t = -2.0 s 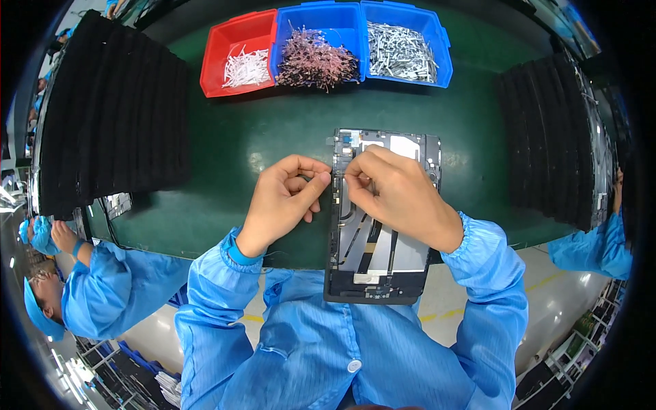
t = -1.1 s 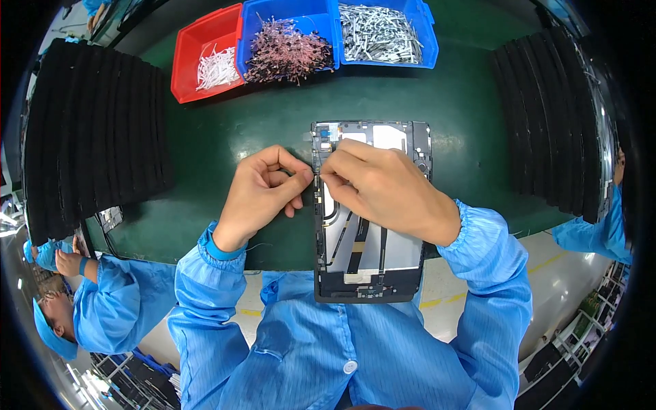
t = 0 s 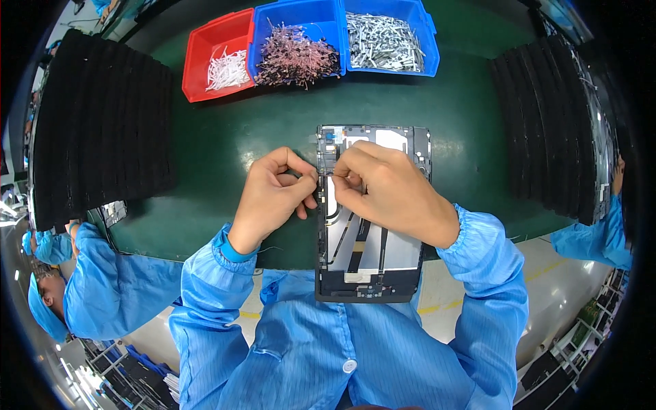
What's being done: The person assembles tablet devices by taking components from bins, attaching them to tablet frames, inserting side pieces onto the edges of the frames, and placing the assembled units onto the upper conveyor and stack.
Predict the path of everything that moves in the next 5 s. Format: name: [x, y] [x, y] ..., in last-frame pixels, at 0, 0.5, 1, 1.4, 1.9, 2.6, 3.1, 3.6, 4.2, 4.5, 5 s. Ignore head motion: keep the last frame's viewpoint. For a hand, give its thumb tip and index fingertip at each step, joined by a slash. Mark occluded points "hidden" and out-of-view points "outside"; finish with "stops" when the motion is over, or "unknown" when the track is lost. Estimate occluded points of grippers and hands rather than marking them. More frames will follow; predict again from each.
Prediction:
silver side button strip: hidden hidden hidden hidden hidden hidden hidden [383, 74] [329, 152] [340, 141] [413, 180]
clear backing film: hidden hidden hidden hidden hidden hidden hidden hidden hidden [307, 116] [299, 182]
left hand: [314, 179]/[309, 175] [319, 174]/[312, 170] [322, 175]/[314, 169] [326, 175]/[316, 169] [326, 171]/[314, 168] [331, 163]/[319, 161] [327, 154]/[313, 161] [323, 146]/[322, 145] [318, 153]/[321, 154] [283, 122]/[289, 129] [311, 203]/[306, 180]
right hand: [342, 184]/[345, 176] [347, 181]/[353, 176] [328, 146]/[332, 137] [333, 136]/[325, 123] [341, 141]/[349, 137] [345, 125]/[351, 120] [394, 50]/[394, 43] [393, 79]/[396, 78] [341, 157]/[344, 151] [346, 148]/[347, 139] [417, 179]/[418, 180]

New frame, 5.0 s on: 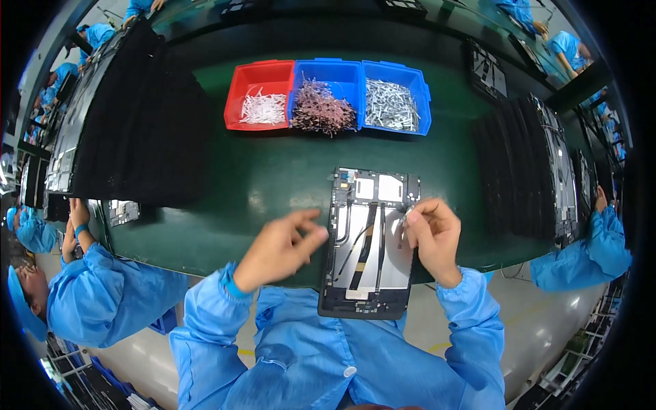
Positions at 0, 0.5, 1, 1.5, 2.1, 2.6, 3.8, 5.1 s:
open tablet frame in black tray: [370, 242] [355, 242] [319, 178] [321, 176] [322, 173] [327, 176] [336, 186] [347, 183]
silver side button strip: [407, 214] [412, 213] [362, 254] [361, 256] [362, 258] [366, 255] [378, 257] hidden
left hand: [323, 230]/[317, 212] [344, 244]/[348, 236] [319, 212]/[305, 179] [327, 214]/[308, 182] [335, 219]/[324, 218] [334, 216]/[315, 182] [344, 224]/[319, 185] [337, 228]/[334, 209]
right hand: [410, 213]/[411, 215] [419, 212]/[420, 212] [370, 251]/[372, 245] [360, 254]/[368, 248] [364, 256]/[372, 252] [369, 250]/[379, 251] [379, 262]/[391, 225] [408, 180]/[406, 139]

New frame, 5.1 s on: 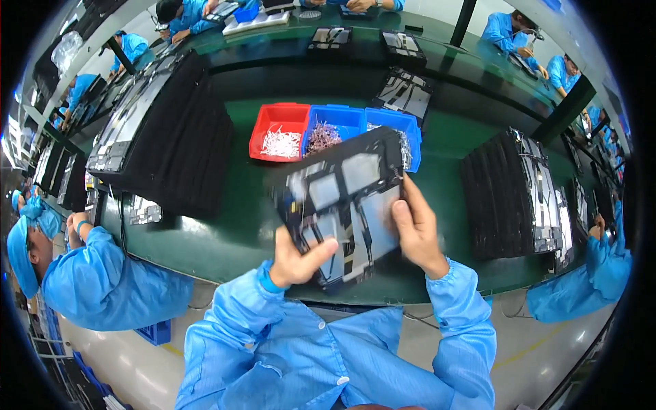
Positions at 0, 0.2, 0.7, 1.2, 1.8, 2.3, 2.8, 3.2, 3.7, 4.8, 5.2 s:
open tablet frame in black tray: [343, 208] [350, 255] [335, 273] [346, 271] [549, 197] [553, 197] [553, 190] stops
open tablet frame in black tray: [404, 95] [404, 95] [404, 95] [404, 95] [404, 95] [404, 95] [404, 95] [404, 95] [318, 84] [339, 57] [411, 206]
left hand: [331, 242]/[330, 226] [335, 228]/[347, 216] [327, 234]/[335, 220] [327, 233]/[337, 218] [334, 225]/[334, 212] [335, 227]/[336, 217] [335, 226]/[337, 218] [333, 204]/[333, 202] [341, 206]/[341, 204] [312, 169]/[305, 156] [308, 163]/[307, 157]
right hand: [393, 205]/[393, 172] [390, 259]/[377, 242] [343, 302]/[337, 291] [366, 284]/[362, 267] [575, 191]/[572, 175] [569, 186]/[563, 176] [587, 192]/[589, 179] [359, 86]/[368, 76] [333, 109]/[353, 95] [375, 61]/[375, 66] [452, 244]/[461, 212]

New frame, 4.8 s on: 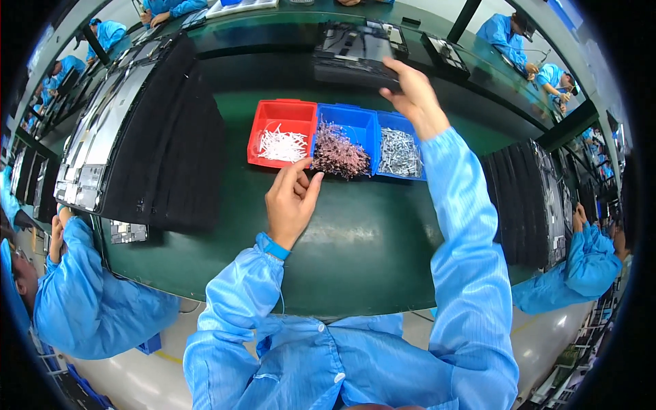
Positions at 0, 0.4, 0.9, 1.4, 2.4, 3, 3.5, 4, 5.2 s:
open tablet frame in black tray: [356, 53] [425, 217] [386, 273] [387, 273] [382, 282] stops
small component with thin pink wires: hidden [318, 165] [320, 210] [378, 268] [353, 264] [352, 254] [347, 254] stops
left hand: [318, 177]/[310, 163] [315, 170]/[314, 164] [317, 215]/[317, 209] [372, 275]/[373, 269] [347, 266]/[349, 259] [336, 258]/[333, 236] [339, 257]/[334, 254] [341, 258]/[334, 258] [335, 258]/[332, 256]
right hand: [388, 59]/[385, 64] [465, 256]/[469, 221] [418, 299]/[429, 274] [411, 221]/[407, 208] [361, 274]/[362, 266] [361, 258]/[362, 254] [357, 261]/[361, 256] [357, 264]/[357, 257] [356, 265]/[361, 261]

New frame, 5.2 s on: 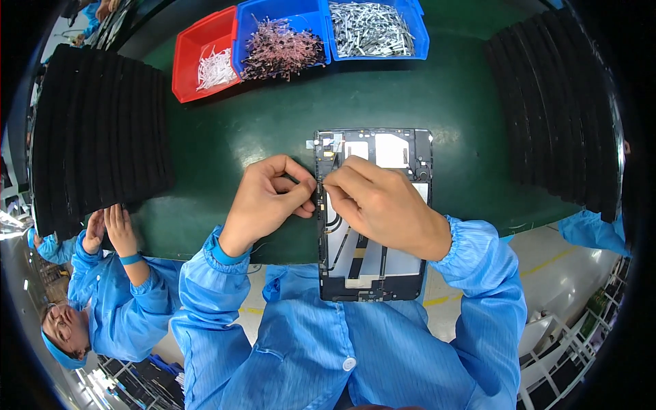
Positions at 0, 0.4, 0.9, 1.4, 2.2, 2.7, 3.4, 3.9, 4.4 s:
open tablet frame in black tray: [373, 215] [374, 215] [378, 215] [377, 211] [372, 222] [372, 222] [372, 222] [372, 222] [367, 232]
silver side button strip: hidden hidden hidden hidden [340, 152] [328, 151] [339, 167] [405, 149] [429, 151]
left hand: [311, 186]/[308, 184] [315, 184]/[308, 181] [329, 180]/[318, 177] [322, 168]/[311, 169] [323, 154]/[331, 164] [325, 161]/[337, 156] [269, 111]/[276, 122] [309, 196]/[295, 162] [356, 226]/[362, 213]
right hand: [335, 196]/[340, 189] [346, 189]/[351, 184] [362, 114]/[365, 113] [369, 51]/[379, 51] [368, 151]/[358, 145] [338, 161]/[332, 150] [349, 169]/[350, 166] [406, 147]/[404, 146] [437, 148]/[436, 152]

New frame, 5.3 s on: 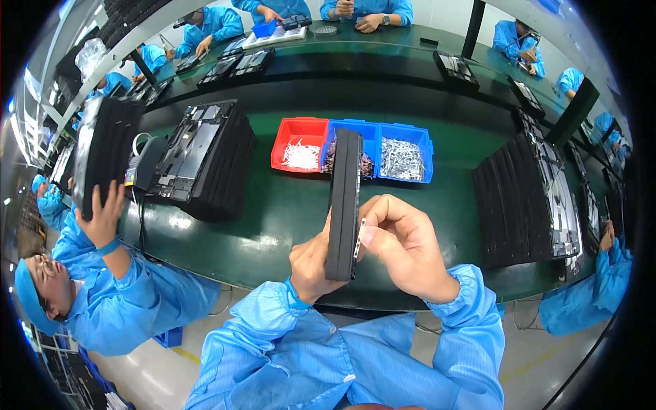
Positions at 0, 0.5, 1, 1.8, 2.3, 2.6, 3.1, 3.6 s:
open tablet frame in black tray: [344, 205] [346, 208] [349, 211] [353, 214] [354, 212] [333, 212] [540, 203] [560, 197]
silver side button strip: [360, 238] [360, 244] [365, 247] [372, 250] [368, 248] hidden hidden hidden
left hand: [350, 247]/[340, 214] [355, 249]/[342, 223] [361, 252]/[341, 215] [361, 249]/[344, 215] [359, 254]/[348, 221] [329, 243]/[318, 222] [508, 257]/[501, 201] [563, 231]/[539, 197]
right hand: [362, 233]/[363, 233] [361, 238]/[364, 240] [367, 241]/[371, 245] [374, 237]/[376, 235] [372, 273]/[378, 231] [417, 235]/[427, 202] [569, 238]/[571, 216] [584, 215]/[577, 207]

